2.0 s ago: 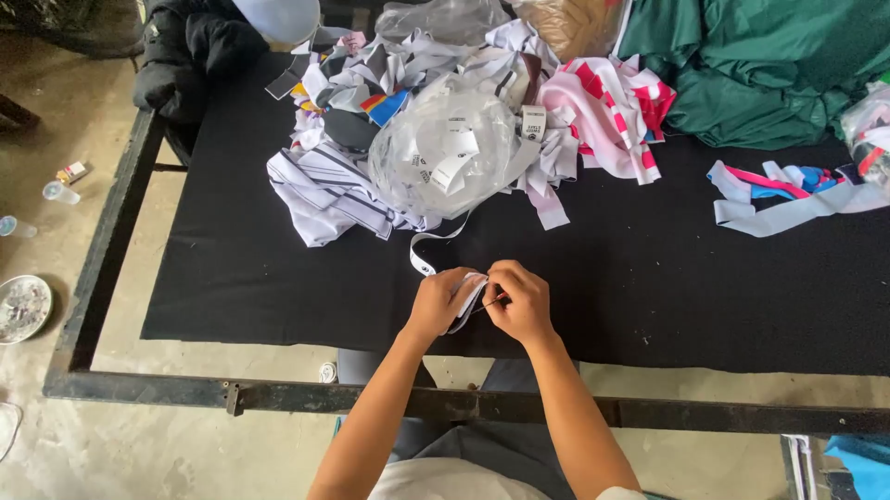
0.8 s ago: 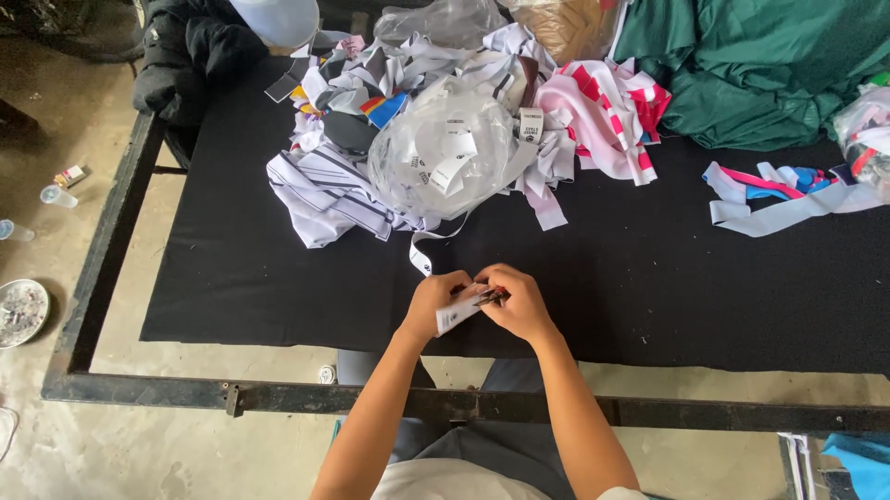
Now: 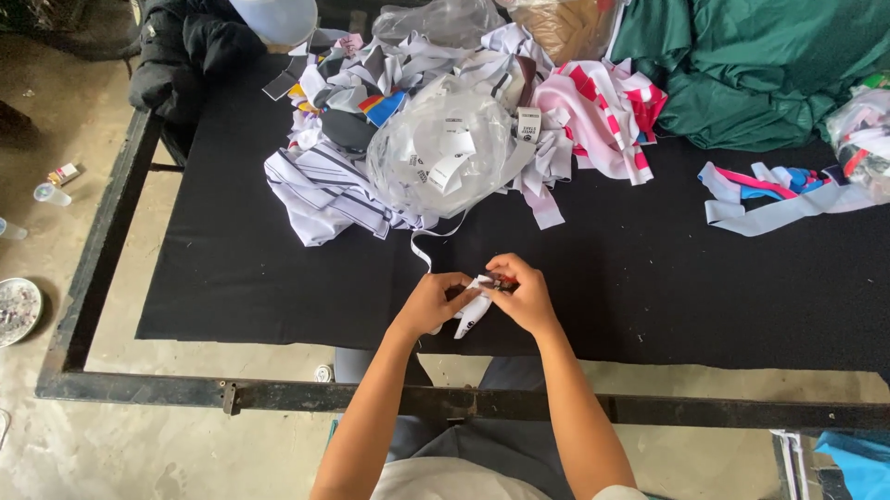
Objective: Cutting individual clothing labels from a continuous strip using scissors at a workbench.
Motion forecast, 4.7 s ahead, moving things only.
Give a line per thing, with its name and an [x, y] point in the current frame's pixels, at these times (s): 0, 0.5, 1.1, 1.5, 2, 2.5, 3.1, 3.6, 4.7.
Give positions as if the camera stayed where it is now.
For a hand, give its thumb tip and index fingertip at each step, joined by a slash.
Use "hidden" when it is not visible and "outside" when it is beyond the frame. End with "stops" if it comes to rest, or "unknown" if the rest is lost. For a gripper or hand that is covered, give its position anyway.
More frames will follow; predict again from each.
red and green thread snips: [501, 283] [503, 272] [494, 270] [492, 264] [487, 275] [486, 278] [487, 278] [488, 278] [495, 268]
left hand: [474, 292]/[476, 292] [469, 271]/[475, 274] [472, 271]/[471, 270] [462, 267]/[463, 271] [470, 275]/[470, 278] stops
right hand: [485, 289]/[488, 269] [483, 277]/[488, 268] [476, 279]/[482, 264] [487, 272]/[483, 258] [487, 282]/[477, 284] [487, 283]/[477, 286] [488, 281]/[480, 288] [490, 283]/[480, 284] [478, 275]/[482, 279]

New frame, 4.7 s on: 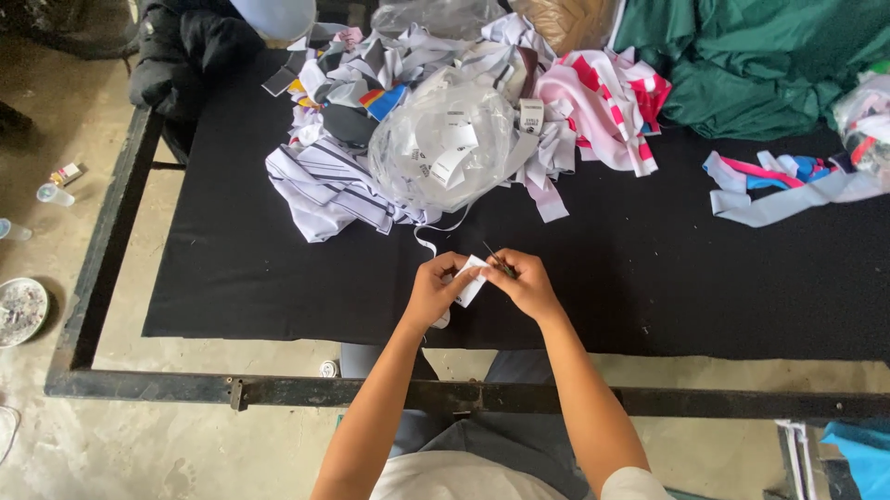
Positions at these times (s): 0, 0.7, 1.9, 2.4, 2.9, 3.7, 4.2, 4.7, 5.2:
long white printed label strip: [448, 281] [444, 265] [475, 284] [472, 273] [459, 252] [405, 296] [383, 309] [392, 245] [426, 236]
red and green thread snips: [501, 262] [505, 156] [627, 231] [674, 259] [681, 277] [710, 298] [614, 231] [521, 258] [517, 261]
single white clothing label: [473, 278] [461, 145] stops
left hand: [480, 269]/[479, 271] [456, 251]/[448, 244] [457, 275]/[457, 272] [436, 303]/[424, 277] [400, 265]/[373, 252] [273, 250]/[243, 255] [468, 307]/[460, 287] [454, 241]/[449, 240] [421, 242]/[423, 235]
right hand: [483, 270]/[487, 274] [486, 153]/[497, 144] [584, 231]/[595, 229] [636, 242]/[646, 249] [642, 250]/[656, 258] [684, 264]/[688, 271] [583, 239]/[582, 232] [528, 254]/[522, 237] [511, 265]/[519, 262]

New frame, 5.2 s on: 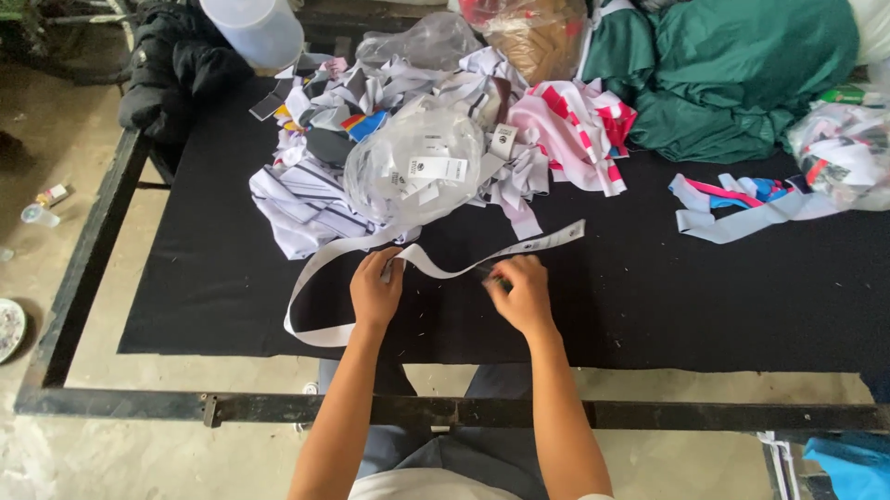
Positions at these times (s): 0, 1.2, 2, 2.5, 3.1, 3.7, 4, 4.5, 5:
long white printed label strip: [403, 254] [361, 331] [364, 330] [396, 248] [369, 264] [403, 252] [413, 262] [408, 265] [402, 252]
red and green thread snips: [492, 278] [448, 280] [451, 281] [443, 286] stops
left hand: [398, 260]/[400, 252] [438, 274]/[443, 277] [447, 279]/[451, 284] [374, 249]/[381, 252] [418, 271]/[419, 271] [395, 257]/[394, 257] [408, 264]/[404, 263] [387, 252]/[389, 256] [393, 257]/[383, 250]
right hand: [486, 282]/[494, 279] [446, 288]/[459, 244] [460, 283]/[450, 249] [598, 257]/[588, 227] [451, 287]/[468, 249] [541, 273]/[537, 244] [579, 267]/[580, 234] [588, 251]/[579, 278] [587, 250]/[580, 252]

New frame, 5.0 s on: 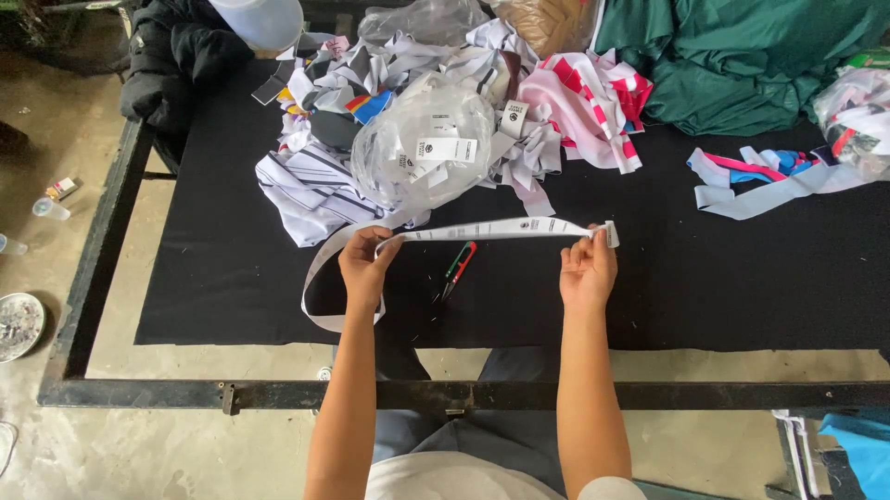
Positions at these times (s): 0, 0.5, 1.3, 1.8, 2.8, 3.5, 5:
long white printed label strip: [410, 236] [411, 243] [396, 248] [388, 243] [393, 257] [360, 239] [391, 240]
red and green thread snips: [458, 268] [458, 268] [458, 268] [458, 268] [488, 252] [476, 251] [538, 228]
left hand: [401, 241]/[390, 235] [340, 234]/[343, 250] [475, 287]/[463, 239] [375, 234]/[403, 237] [406, 243]/[415, 241] [320, 239]/[325, 214] [464, 355]/[446, 321]
right hand: [600, 229]/[593, 231] [605, 252]/[605, 268] [479, 262]/[484, 283] [488, 252]/[482, 242] [485, 261]/[497, 251] [489, 250]/[479, 261] [545, 230]/[537, 227]

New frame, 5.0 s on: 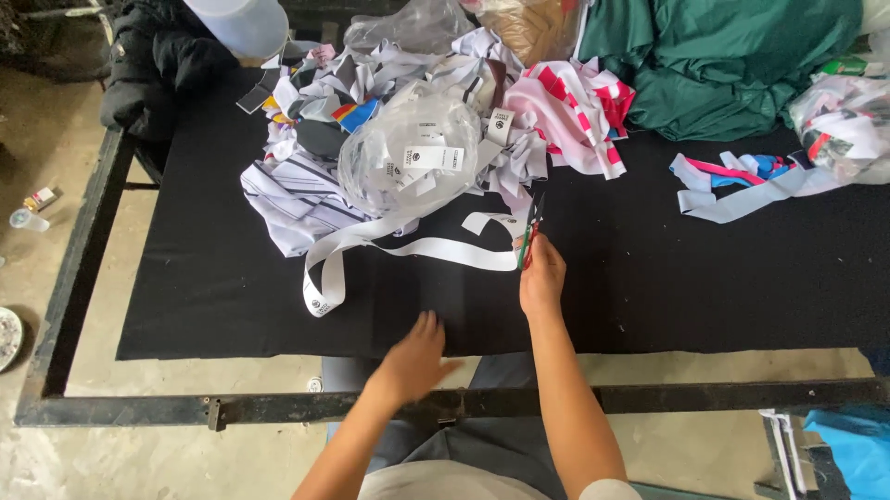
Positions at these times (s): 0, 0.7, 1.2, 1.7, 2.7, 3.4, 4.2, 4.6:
long white printed label strip: [382, 247] [383, 255] [379, 257] [379, 252] [408, 249] [377, 251] [394, 255] [384, 253]
red and green thread snips: [528, 233] [526, 237] [518, 237] [516, 236] [470, 272] [478, 265] [511, 241] [482, 265]
left hand: [458, 362]/[438, 328] [496, 415]/[506, 397] unknown
right hand: [535, 235]/[527, 232] [533, 236]/[524, 237] [526, 236]/[518, 239] [524, 236]/[514, 236] [470, 266]/[469, 278] [456, 271]/[462, 263] [490, 242]/[495, 245] [494, 247]/[489, 274]

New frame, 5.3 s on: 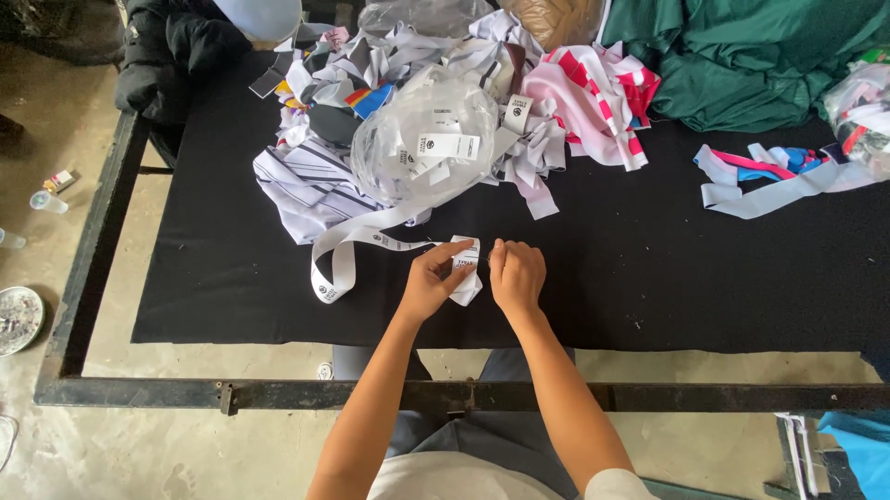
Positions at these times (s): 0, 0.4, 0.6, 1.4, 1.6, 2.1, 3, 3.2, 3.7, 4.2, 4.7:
red and green thread snips: [487, 257] [486, 258] [487, 258] [486, 258] [486, 258] [486, 258] [483, 259] [484, 259] [487, 259] [512, 258] [480, 247]
single white clothing label: hidden hidden hidden hidden hidden hidden hidden hidden [463, 245] [474, 250] [460, 201]
left hand: [471, 271]/[470, 243] [471, 270]/[471, 244] [472, 271]/[471, 244] [473, 271]/[472, 245] [474, 272]/[472, 245] [474, 272]/[473, 245] [476, 274]/[475, 246] [475, 275]/[476, 246] [472, 270]/[469, 242] [475, 278]/[481, 257] [442, 247]/[444, 237]
right hand: [500, 239]/[495, 269] [499, 239]/[495, 270] [500, 239]/[496, 270] [500, 238]/[499, 272] [500, 238]/[498, 272] [500, 238]/[499, 272] [496, 241]/[497, 274] [497, 242]/[497, 274] [504, 241]/[495, 269] [526, 242]/[483, 232] [488, 224]/[463, 202]

